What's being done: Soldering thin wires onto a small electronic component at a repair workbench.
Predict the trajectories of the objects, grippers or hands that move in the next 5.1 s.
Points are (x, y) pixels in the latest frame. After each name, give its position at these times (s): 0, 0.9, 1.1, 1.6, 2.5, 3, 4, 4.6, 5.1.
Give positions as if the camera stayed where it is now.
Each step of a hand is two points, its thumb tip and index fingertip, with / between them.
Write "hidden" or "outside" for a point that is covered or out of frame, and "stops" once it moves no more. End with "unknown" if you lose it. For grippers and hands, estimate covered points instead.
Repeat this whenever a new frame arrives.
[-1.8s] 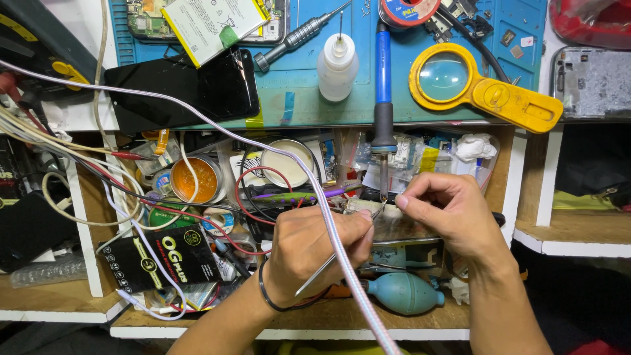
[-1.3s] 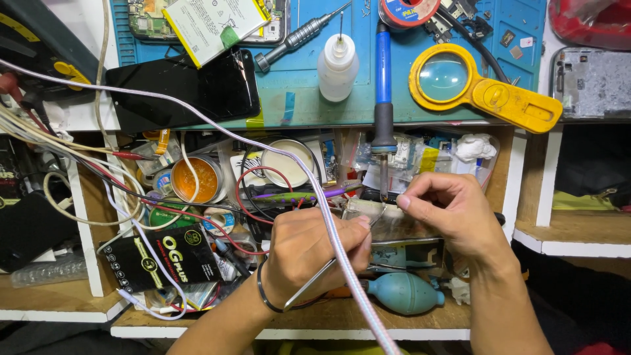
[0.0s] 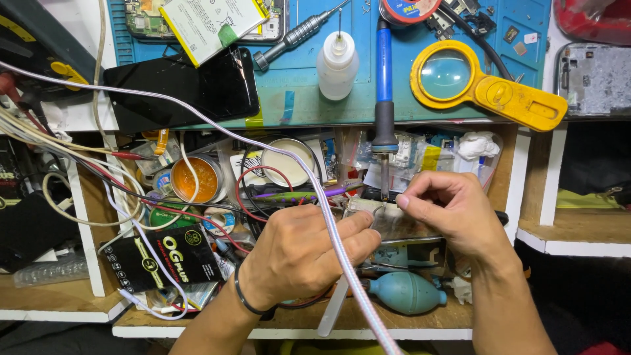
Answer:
left hand: (357, 256)/(375, 237) (359, 243)/(376, 232) (360, 243)/(377, 231) (362, 242)/(377, 231) (362, 244)/(377, 231) (360, 245)/(378, 231) (361, 244)/(378, 231) stops

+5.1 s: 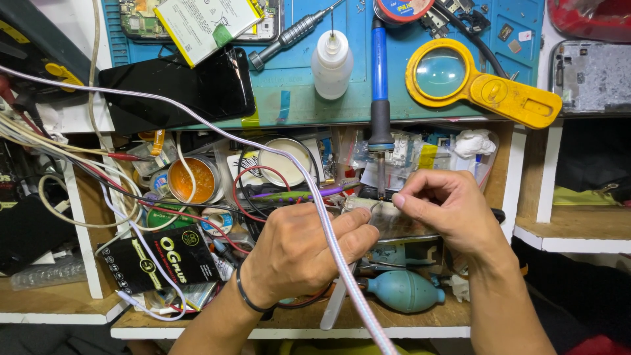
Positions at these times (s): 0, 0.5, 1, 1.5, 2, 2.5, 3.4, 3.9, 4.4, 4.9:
curved metal tweezers: (350, 264) (350, 264) (350, 265) (351, 265) (322, 274) (327, 275) (326, 266) stops
small electronic component with thin wires: (388, 200) (389, 200) (389, 201) (389, 201) (393, 201) (393, 202) (442, 152) (441, 153) stops
left hand: (361, 243)/(374, 230) (360, 243)/(374, 229) (362, 242)/(374, 229) (361, 244)/(373, 231) (340, 251)/(356, 236) (344, 244)/(355, 238) (348, 251)/(352, 237) (344, 249)/(353, 236) (343, 244)/(351, 237) (339, 243)/(351, 235)
right hand: (394, 199)/(401, 208) (394, 199)/(402, 208) (393, 199)/(401, 209) (394, 199)/(401, 208) (397, 199)/(407, 208) (398, 202)/(406, 208) (449, 159)/(451, 168) stops

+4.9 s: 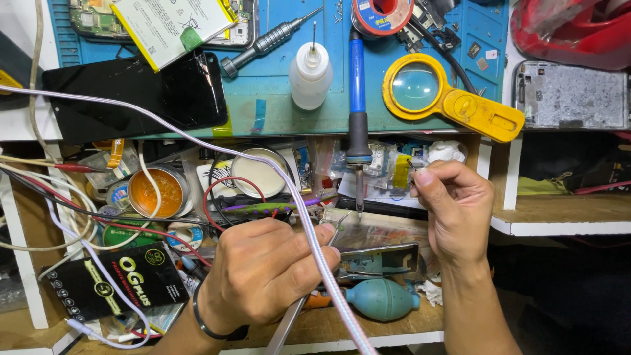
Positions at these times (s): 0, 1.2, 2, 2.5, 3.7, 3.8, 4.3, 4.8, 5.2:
curved metal tweezers: (305, 292) (272, 306) (298, 290) (310, 287) (319, 272) stops
small electronic component with thin wires: (413, 169) (411, 198) (387, 198) (375, 200) (371, 204) stops
left hand: (320, 264)/(331, 254) (314, 277)/(316, 271) (314, 261)/(332, 253) (327, 257)/(341, 250) (333, 246)/(345, 240) stops
right hand: (420, 172)/(422, 180) (424, 201)/(417, 194) (386, 196)/(392, 208) (383, 198)/(386, 207) (379, 199)/(382, 208) stops

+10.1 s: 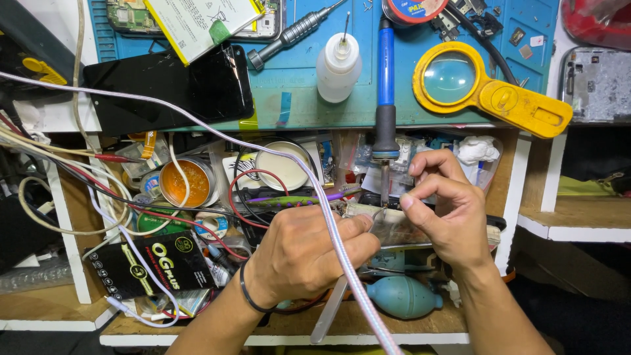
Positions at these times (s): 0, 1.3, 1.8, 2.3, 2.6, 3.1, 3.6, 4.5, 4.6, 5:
curved metal tweezers: (345, 275) (345, 275) (346, 276) (344, 275) (344, 275) (313, 283) (298, 329) (328, 224) (334, 224) (334, 217)
left hand: (359, 251)/(373, 241) (359, 254)/(374, 242) (359, 253)/(374, 242) (360, 251)/(373, 243) (359, 252)/(375, 243) (352, 265)/(352, 250) outside/(315, 342) (332, 221)/(341, 212) (333, 219)/(342, 215) (333, 215)/(345, 215)

